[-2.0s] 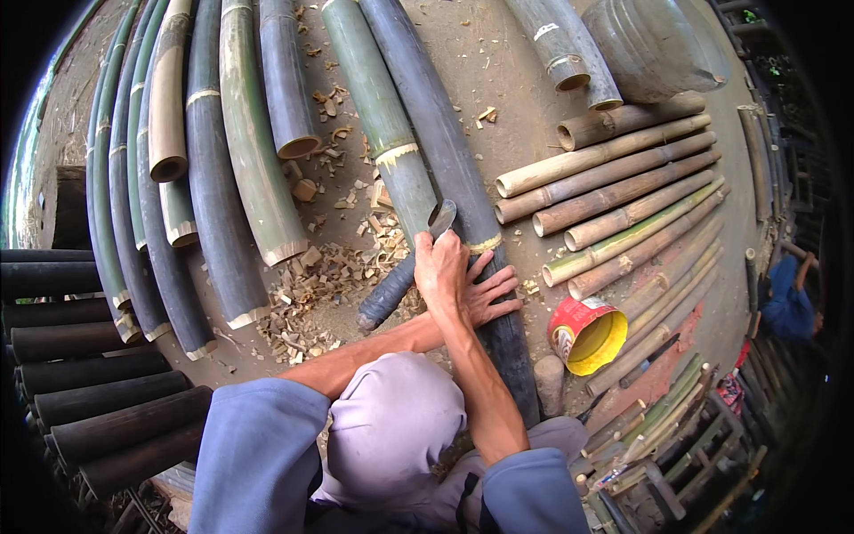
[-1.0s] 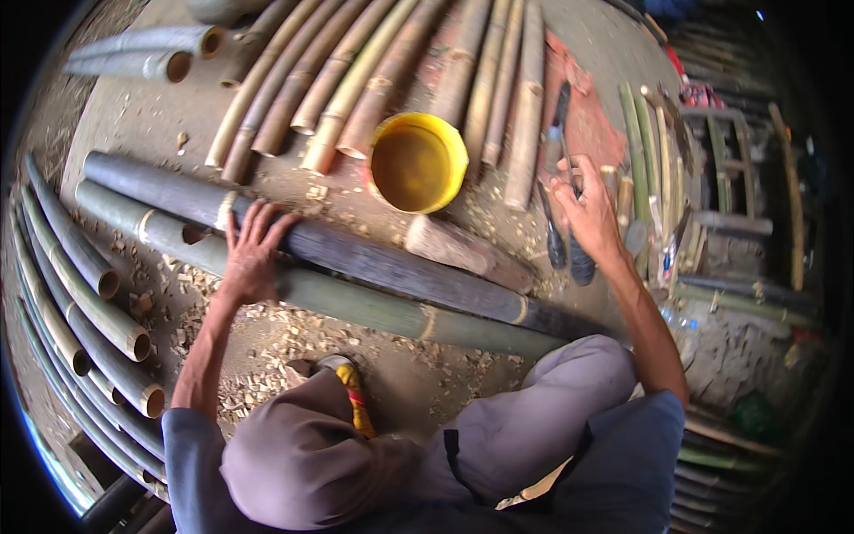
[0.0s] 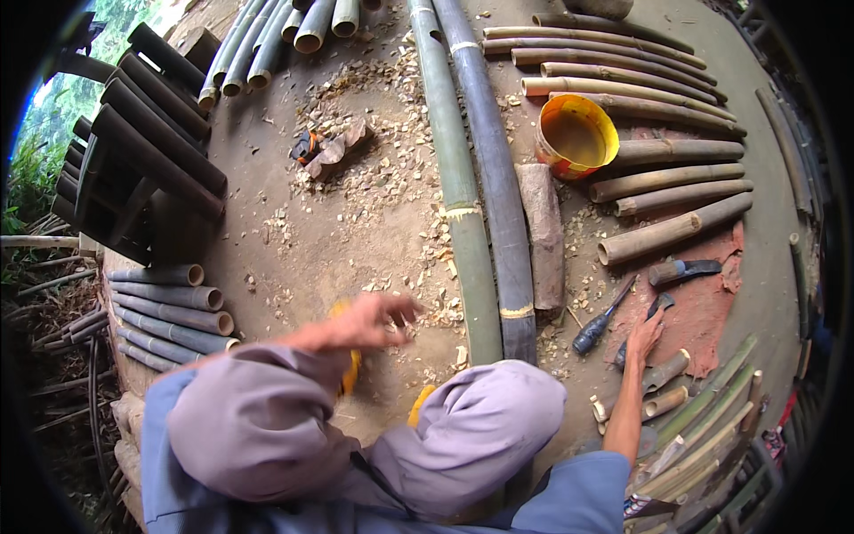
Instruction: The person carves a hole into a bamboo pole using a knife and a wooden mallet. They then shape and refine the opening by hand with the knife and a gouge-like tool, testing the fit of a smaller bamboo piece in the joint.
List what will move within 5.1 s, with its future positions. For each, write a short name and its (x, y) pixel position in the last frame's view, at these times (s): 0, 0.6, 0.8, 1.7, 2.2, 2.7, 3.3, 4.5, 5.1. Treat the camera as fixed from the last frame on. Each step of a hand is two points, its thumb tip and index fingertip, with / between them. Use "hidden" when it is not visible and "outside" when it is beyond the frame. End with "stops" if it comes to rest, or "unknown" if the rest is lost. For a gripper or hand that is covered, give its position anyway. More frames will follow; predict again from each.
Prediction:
long green bamboo pole: (458, 194) (476, 208) (466, 215) (532, 189) (535, 167) (531, 169) (494, 74) outside outside
left hand: (411, 340)/(420, 314) (496, 324)/(471, 306) (498, 325)/(479, 305) (533, 217)/(535, 211) (545, 290)/(555, 274) (541, 198)/(548, 205) (417, 190)/(421, 180) (375, 296)/(377, 289) (376, 298)/(377, 293)
right hand: (645, 311)/(664, 303) (514, 446)/(539, 434) (507, 448)/(534, 437) (508, 478)/(552, 468) (530, 445)/(578, 416) (521, 404)/(579, 373) (516, 213)/(547, 209) (480, 18)/(515, 35) (484, 2)/(517, 13)

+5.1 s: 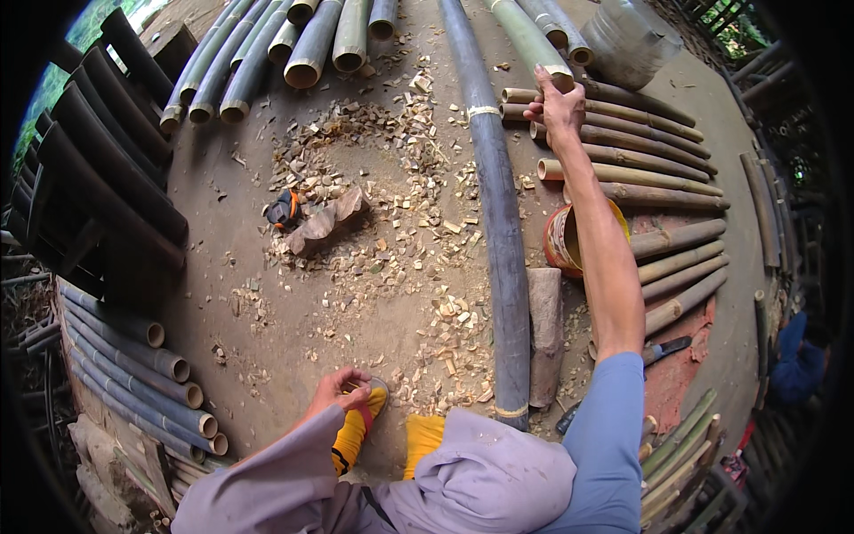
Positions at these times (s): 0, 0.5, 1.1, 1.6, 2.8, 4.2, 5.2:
long green bamboo pole: (528, 40) (522, 41) (516, 35) stops
left hand: (368, 391)/(366, 382) (361, 396)/(359, 386) (360, 381)/(359, 371) (365, 341)/(363, 331) (296, 280)/(277, 264) stops
right hand: (535, 67)/(559, 83) (523, 63)/(554, 73) (533, 91)/(562, 96) (569, 186)/(580, 157) (453, 358)/(452, 302) (463, 333)/(463, 291) (453, 324)/(456, 282)

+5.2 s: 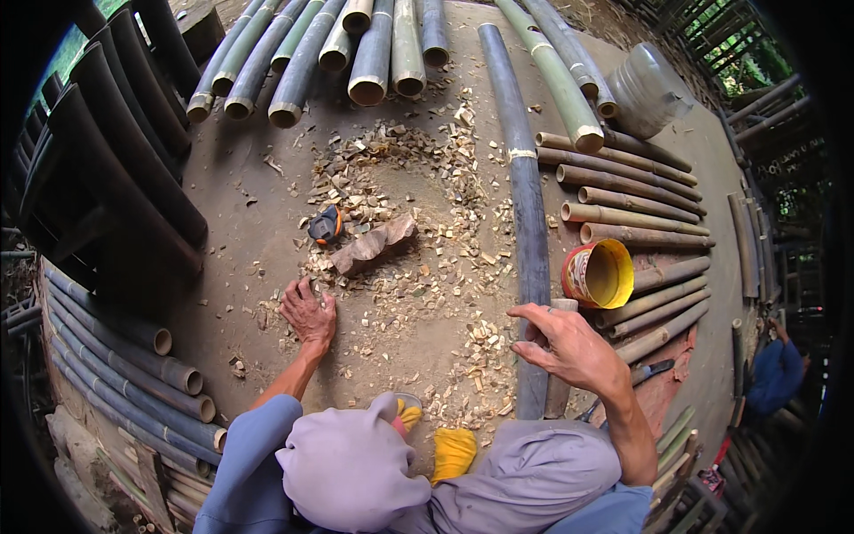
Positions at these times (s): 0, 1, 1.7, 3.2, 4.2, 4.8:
long dark bamboo pole: (530, 214) (525, 244) (517, 256) (477, 274) (478, 244) (478, 244)
wooden support block: (374, 244) (372, 232) (468, 287) (500, 272) stops
left hand: (325, 297)/(307, 279) (355, 267)/(352, 233) (441, 299)/(453, 266) (454, 288)/(458, 255) (472, 272)/(474, 260) (471, 344)/(463, 335)
right hand: (517, 349)/(517, 313) (508, 402)/(546, 375) (502, 427)/(526, 398) (507, 408)/(529, 387) (543, 480)/(555, 480) (579, 465)/(586, 475)

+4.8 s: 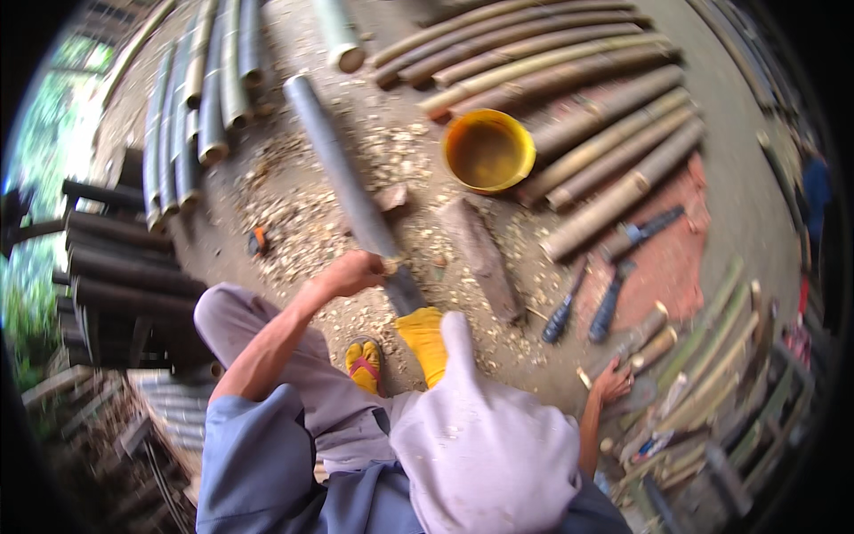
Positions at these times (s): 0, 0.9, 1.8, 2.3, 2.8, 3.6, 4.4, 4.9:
large knife: (642, 232) (642, 232) (642, 232) (642, 232) (642, 232) (658, 224) (375, 196) (395, 165)
short bamboo piece: (627, 343) (630, 339) (641, 354) (472, 244) (386, 255) (266, 268) (272, 266) (274, 270)
left hand: (382, 282)/(378, 276) (435, 316)/(440, 300) (431, 310)/(435, 295) (474, 243)/(481, 230) (419, 253)/(405, 218) (308, 270)/(259, 254) (340, 310)/(280, 274) (338, 301)/(280, 269)
right hand: (616, 357)/(631, 366) (618, 350)/(631, 353) (615, 357)/(651, 360) (481, 318)/(516, 270) (489, 270)/(461, 244) (624, 252)/(645, 242) (389, 260)/(392, 234) (449, 204)/(430, 180)

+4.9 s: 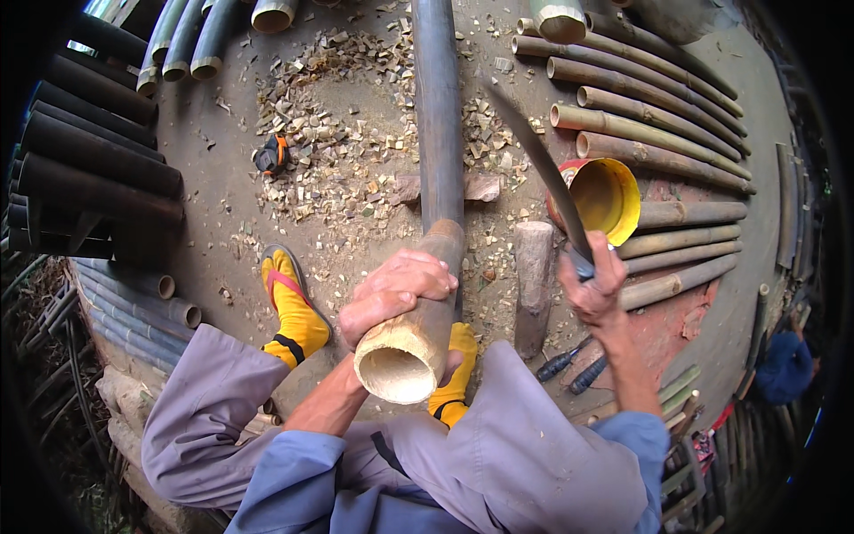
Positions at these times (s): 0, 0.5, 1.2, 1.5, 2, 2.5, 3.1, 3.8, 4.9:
wooden mallet: (532, 287) (532, 287) (532, 287) (538, 277) (507, 245) (499, 242) (474, 219) (525, 156) (513, 276)
large knife: (547, 180) (542, 226) (539, 239) (394, 182) (373, 212) (369, 212) (370, 206) (381, 209) (376, 257)
short bamboo piece: (416, 314) (414, 314) (285, 199) stops
left hand: (467, 360)/(410, 300) (468, 361)/(411, 302) (463, 282)/(433, 204) (410, 262)/(402, 246) (341, 218)/(318, 219) (344, 217)/(320, 216) (345, 214)/(317, 210) (354, 215)/(319, 211) (312, 262)/(311, 250)
right hand: (569, 252)/(576, 225) (606, 250)/(606, 234) (537, 335)/(566, 291) (517, 321)/(561, 291) (490, 296)/(538, 241) (493, 291)/(534, 223) (501, 262)/(501, 178) (491, 239)/(557, 151) (495, 325)/(538, 278)

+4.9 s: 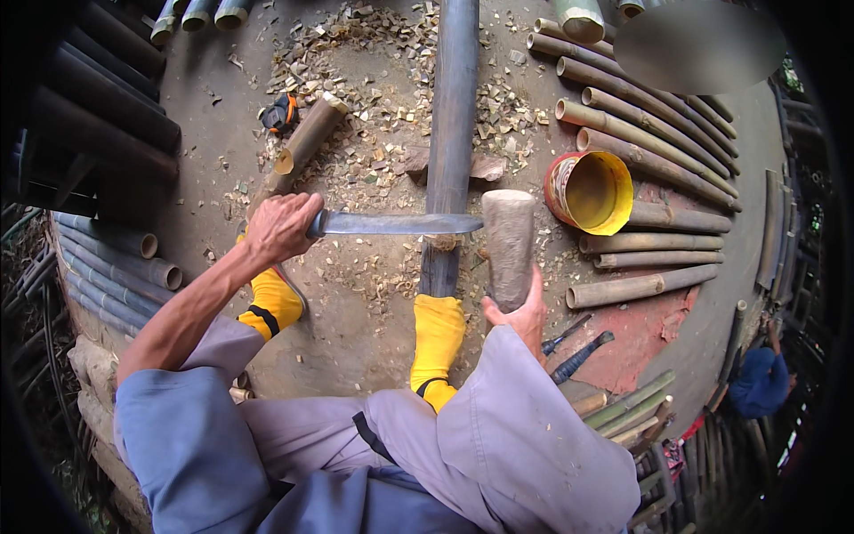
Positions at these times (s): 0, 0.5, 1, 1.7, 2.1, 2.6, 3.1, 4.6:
wooden mallet: (510, 254) (493, 262) (442, 373) (419, 406) (437, 282) (455, 203) (523, 224) (565, 85)
large knife: (376, 223) (369, 234) (370, 227) (371, 218) (373, 216) (361, 226) (367, 186) (366, 184)
left hand: (309, 224)/(311, 210) (306, 233)/(309, 221) (305, 223)/(309, 212) (308, 215)/(311, 203) (309, 209)/(313, 198) (314, 228)/(317, 213) (299, 210)/(297, 186) (301, 192)/(303, 180)
right hand: (488, 301)/(532, 259) (477, 307)/(518, 263) (503, 331)/(470, 323) (452, 356)/(426, 343) (491, 289)/(471, 250) (491, 263)/(506, 205) (502, 272)/(557, 205) (506, 131)/(547, 41)

